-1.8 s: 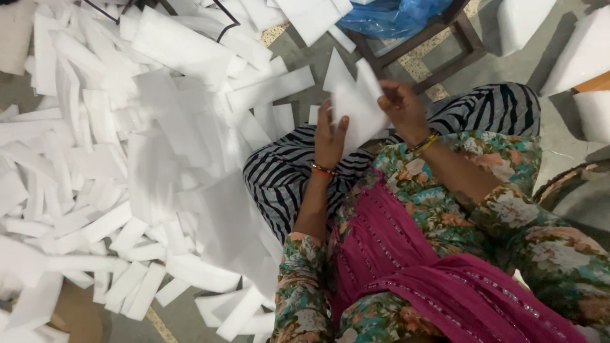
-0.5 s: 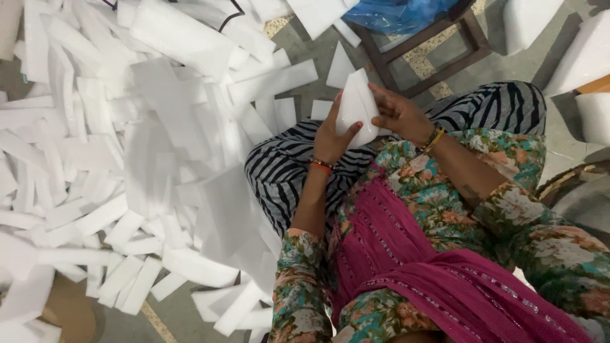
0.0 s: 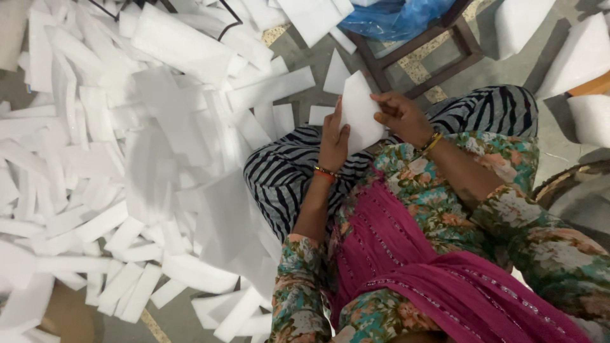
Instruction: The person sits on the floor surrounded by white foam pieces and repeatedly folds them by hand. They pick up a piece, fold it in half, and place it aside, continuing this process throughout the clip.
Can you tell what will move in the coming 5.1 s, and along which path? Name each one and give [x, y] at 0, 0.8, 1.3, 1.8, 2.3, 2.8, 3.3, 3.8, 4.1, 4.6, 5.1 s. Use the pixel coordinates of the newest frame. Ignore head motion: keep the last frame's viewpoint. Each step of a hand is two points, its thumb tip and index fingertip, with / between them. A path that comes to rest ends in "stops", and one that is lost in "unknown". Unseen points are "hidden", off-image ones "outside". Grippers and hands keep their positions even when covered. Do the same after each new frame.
folded white foam corner cap: [360, 113] [369, 115] [371, 114] [383, 89] [363, 8] [382, 62] [361, 130] [347, 124] [347, 124] [352, 123] hidden
left hand: [349, 125]/[340, 99] [358, 121]/[350, 94] [360, 122]/[354, 98] [371, 87]/[362, 51] outside [372, 36]/outside [356, 120]/[333, 87] [341, 111]/[329, 104] [337, 113]/[328, 105] [332, 112]/[322, 95] [340, 112]/[341, 108]
right hand: [377, 117]/[372, 98] [386, 117]/[382, 93] [390, 121]/[385, 102] [440, 102]/[405, 64] [389, 57]/outside [381, 123]/[437, 11] [368, 159]/[368, 105] [368, 161]/[349, 136] [367, 163]/[348, 138] [366, 131]/[370, 88] [566, 32]/[567, 18]

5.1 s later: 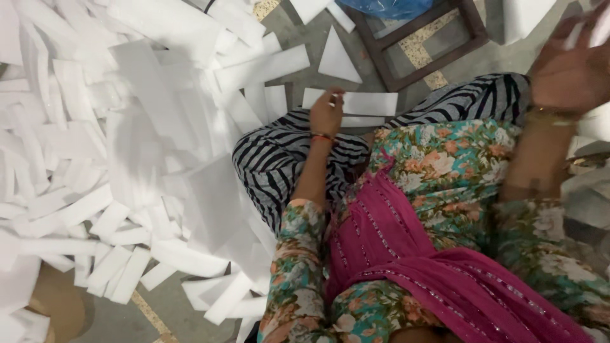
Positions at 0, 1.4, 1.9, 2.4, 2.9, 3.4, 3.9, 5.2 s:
white foam triangle: [337, 59] [386, 34] [372, 97] [353, 70] [351, 84] [352, 87] [357, 89] outside
long white foam strip: [355, 102] [362, 109] [319, 118] [335, 112] [333, 113] [334, 117] [342, 124] [421, 30]
left hand: [341, 97]/[342, 93] [361, 108]/[360, 91] [324, 106]/[327, 98] [323, 79]/[317, 62] [319, 87]/[312, 63] [321, 92]/[316, 63] [334, 103]/[316, 65] outside
right hand: [581, 18]/[581, 4] [386, 71]/[389, 58] [399, 106]/[383, 100] [368, 86]/[362, 48] [364, 100]/[357, 63] [365, 103]/[356, 64] [367, 103]/[360, 65] outside

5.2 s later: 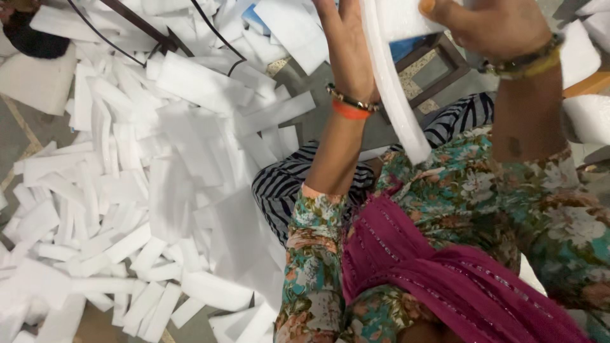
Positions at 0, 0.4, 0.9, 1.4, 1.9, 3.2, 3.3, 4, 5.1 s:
white foam triangle: [405, 17] [391, 111] [362, 146] [359, 145] [363, 140] [400, 14] [404, 2] [365, 139] [335, 126]
long white foam strip: [385, 76] [375, 138] [355, 178] [356, 185] [351, 175] [377, 67] [380, 55] [369, 197] [340, 159]
left hand: [320, 11]/outside [351, 121]/[345, 78] [344, 142]/[325, 124] [346, 143]/[332, 124] [324, 146]/[327, 127] unknown
right hand: [439, 17]/[432, 4] [383, 138]/[374, 103] [366, 156]/[357, 128] [365, 157]/[360, 128] [375, 148]/[364, 124] outside [421, 4]/outside [375, 146]/[371, 119] [376, 43]/[369, 40]

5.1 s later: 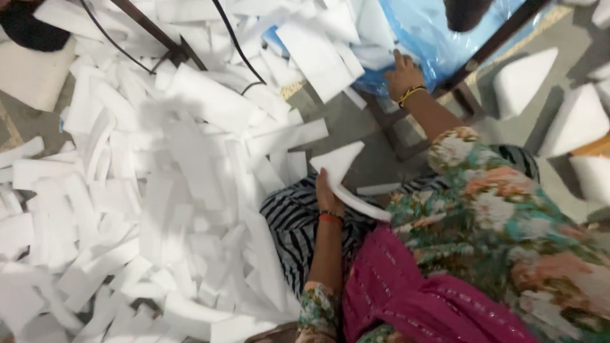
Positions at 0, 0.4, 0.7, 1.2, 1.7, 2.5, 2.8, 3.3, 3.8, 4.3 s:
white foam triangle: [341, 159] [346, 161] [310, 138] [293, 150] [321, 126] [366, 192] [368, 195] [373, 195] [373, 202] [374, 206]
long white foam strip: [343, 193] [349, 196] [321, 184] [318, 186] [337, 168] [334, 162] [342, 156] [351, 162] [346, 174] [347, 179]
white foam triangle: hidden [377, 60] [367, 140] [367, 141] [352, 155] [363, 149] [368, 158] [374, 149] [365, 160] [366, 161]
white foam triangle: hidden [368, 67] [358, 154] [367, 198] [367, 198] [367, 198] hidden hidden hidden hidden
left hand: [323, 168]/[329, 164] [322, 168]/[327, 167] [296, 167]/[310, 160] [288, 171]/[304, 158] [312, 160]/[309, 153] [335, 163]/[320, 145] [349, 161]/[331, 141] [354, 166]/[340, 145] [338, 165]/[331, 143] [339, 165]/[333, 141]
right hand: [391, 83]/[384, 78] [388, 91]/[383, 82] [392, 161]/[391, 156] [387, 148]/[392, 146] [365, 184]/[365, 166] [397, 156]/[396, 151] [385, 172]/[381, 141] [385, 164]/[380, 137] [381, 171]/[373, 147] [383, 171]/[374, 147]

